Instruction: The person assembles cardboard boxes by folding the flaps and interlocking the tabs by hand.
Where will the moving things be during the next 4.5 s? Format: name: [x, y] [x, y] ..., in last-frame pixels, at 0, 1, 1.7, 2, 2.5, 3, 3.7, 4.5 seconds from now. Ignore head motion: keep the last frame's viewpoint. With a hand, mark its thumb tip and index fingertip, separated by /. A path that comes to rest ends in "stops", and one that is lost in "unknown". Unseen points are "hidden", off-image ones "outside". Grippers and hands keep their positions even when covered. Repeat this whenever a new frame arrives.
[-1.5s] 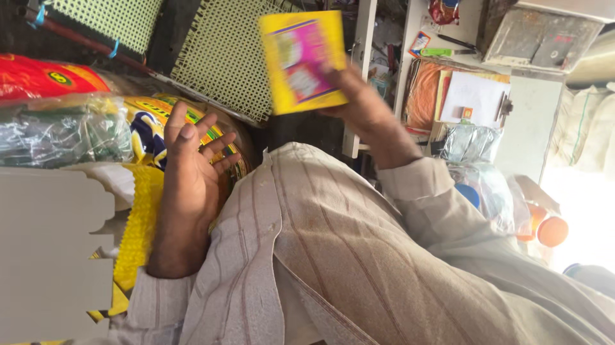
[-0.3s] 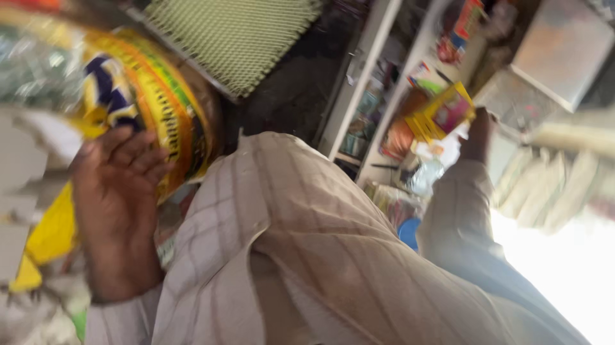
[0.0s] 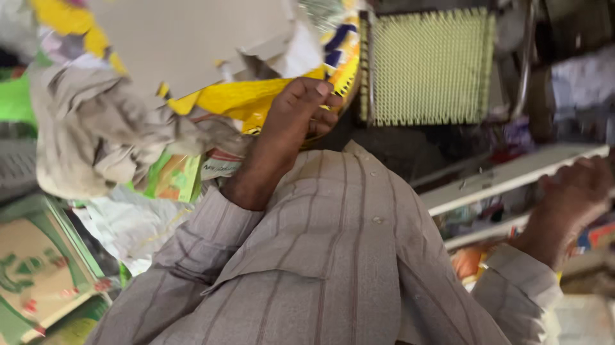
yellow box blank with silver-grey inside: [187, 38] [184, 38] [191, 20] [179, 17] [158, 37] [166, 46] [141, 29] outside
left hand: [319, 88]/[325, 90] [169, 98]/[132, 80] [159, 91]/[161, 93] [148, 91]/[154, 95] [126, 112]/[104, 82] [147, 115]/[145, 101] [120, 97]/[103, 82] outside
right hand: [580, 166]/[589, 159] [288, 32]/[313, 7] outside outside [282, 8]/outside outside [283, 1]/outside outside

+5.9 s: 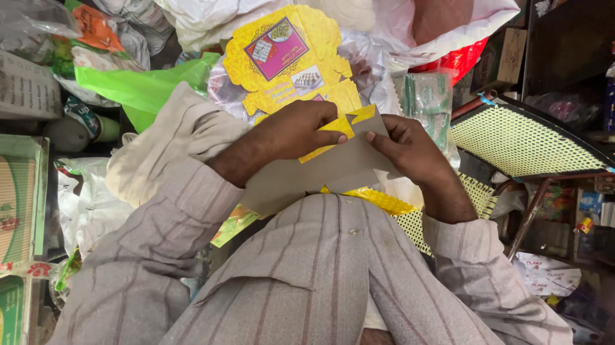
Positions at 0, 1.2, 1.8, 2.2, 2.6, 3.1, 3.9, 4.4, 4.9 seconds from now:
left hand: [343, 141]/[329, 130] [322, 143]/[312, 134] [295, 112]/[283, 121] [296, 140]/[294, 127] [303, 147]/[312, 140] [302, 157]/[304, 141] [286, 148]/[287, 159] [282, 132]/[286, 113] [283, 122]/[292, 112]
right hand: [366, 135]/[358, 130] [361, 129]/[362, 125] [372, 127]/[373, 117] [387, 95]/[384, 83] [322, 137]/[344, 139] [320, 147]/[330, 147] [320, 146]/[320, 137] [310, 133]/[313, 119] [317, 126]/[325, 120]

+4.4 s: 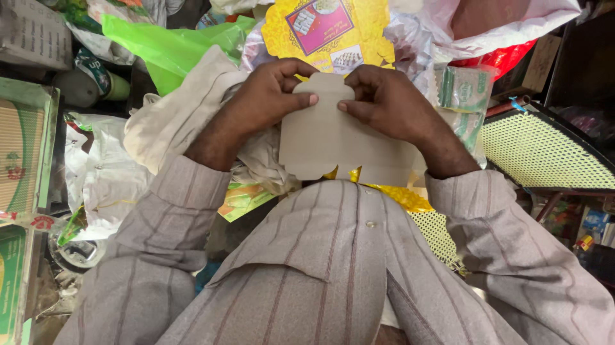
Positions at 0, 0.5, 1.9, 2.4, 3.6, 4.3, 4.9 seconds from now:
yellow box blank with silver-grey inside: [346, 139] [347, 139] [350, 143] [352, 140] [368, 64] [358, 64] [358, 66]
left hand: [313, 102]/[319, 83] [315, 93]/[325, 83] [322, 94]/[317, 96] [323, 91]/[321, 86] [322, 66]/[325, 58] [301, 74]/[328, 79] [292, 70]/[341, 81]
right hand: [342, 107]/[347, 93] [349, 101]/[360, 96] [342, 101]/[345, 102] [355, 99]/[362, 105] [427, 23]/[417, 34] [391, 86]/[391, 101] [394, 91]/[394, 105]

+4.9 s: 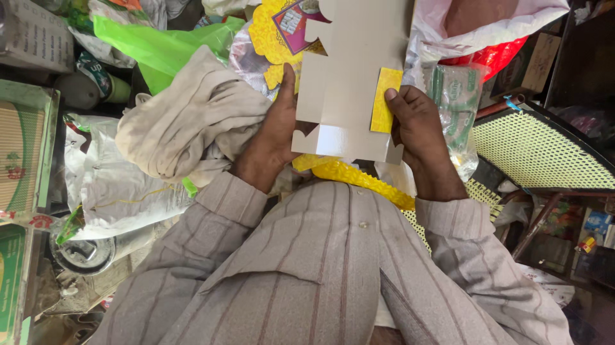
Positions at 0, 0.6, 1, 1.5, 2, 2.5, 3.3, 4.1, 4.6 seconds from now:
yellow box blank with silver-grey inside: [354, 65] [351, 73] [349, 70] [348, 70] [341, 79] [359, 78] [346, 68] stops
left hand: [287, 69]/[337, 80] [317, 85]/[344, 92] [330, 97]/[340, 112] [332, 109]/[332, 121] [322, 88]/[314, 108] [333, 123]/[319, 139] [325, 114]/[322, 129] [296, 118]/[324, 127] [316, 133]/[333, 136]
right hand: [390, 91]/[390, 104] [373, 105]/[380, 115] [382, 107]/[375, 117] [381, 112]/[378, 130] [382, 114]/[376, 130] [390, 98]/[392, 117] [401, 113]/[381, 119] [387, 127]/[381, 136] [378, 131]/[374, 139]

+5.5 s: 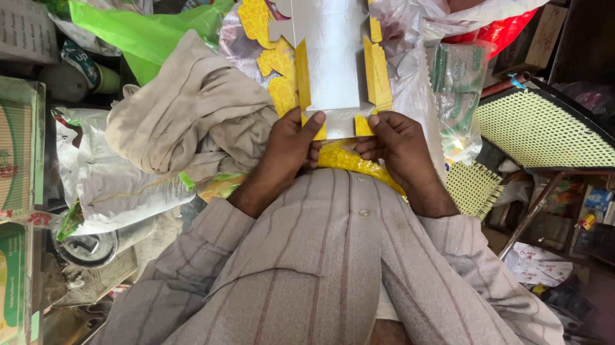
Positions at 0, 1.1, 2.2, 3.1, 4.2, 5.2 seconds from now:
left hand: [320, 113]/[321, 123] [312, 119]/[311, 99] [314, 118]/[321, 110] [315, 117]/[318, 113] [336, 119]/[336, 112] [315, 104]/[324, 108]
right hand: [375, 118]/[366, 124] [365, 132]/[367, 105] [375, 122]/[371, 109] [370, 116]/[372, 101] [352, 117]/[354, 108] [376, 103]/[354, 121]

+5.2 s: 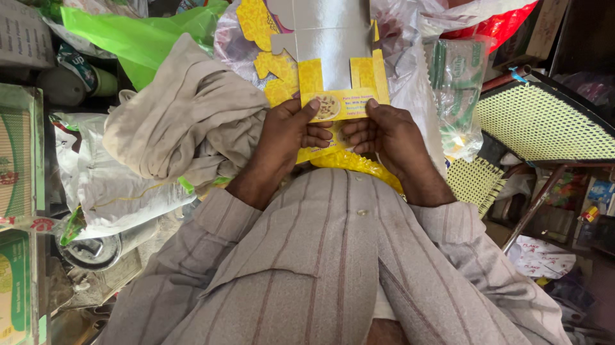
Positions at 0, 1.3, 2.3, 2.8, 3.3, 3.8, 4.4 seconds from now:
yellow box blank with silver-grey inside: [333, 53] [345, 88] [343, 94] [341, 95] [343, 94] [353, 99] [361, 146]
left hand: [313, 102]/[323, 106] [310, 104]/[305, 86] [312, 98]/[310, 93] [308, 102]/[304, 90] [309, 110]/[293, 83] [325, 142]/[325, 103] [335, 141]/[329, 128]
right hand: [375, 100]/[353, 118] [383, 96]/[374, 104] [376, 101]/[374, 113] [378, 104]/[372, 101] [379, 112]/[391, 100] [392, 143]/[401, 101] [394, 145]/[404, 134]

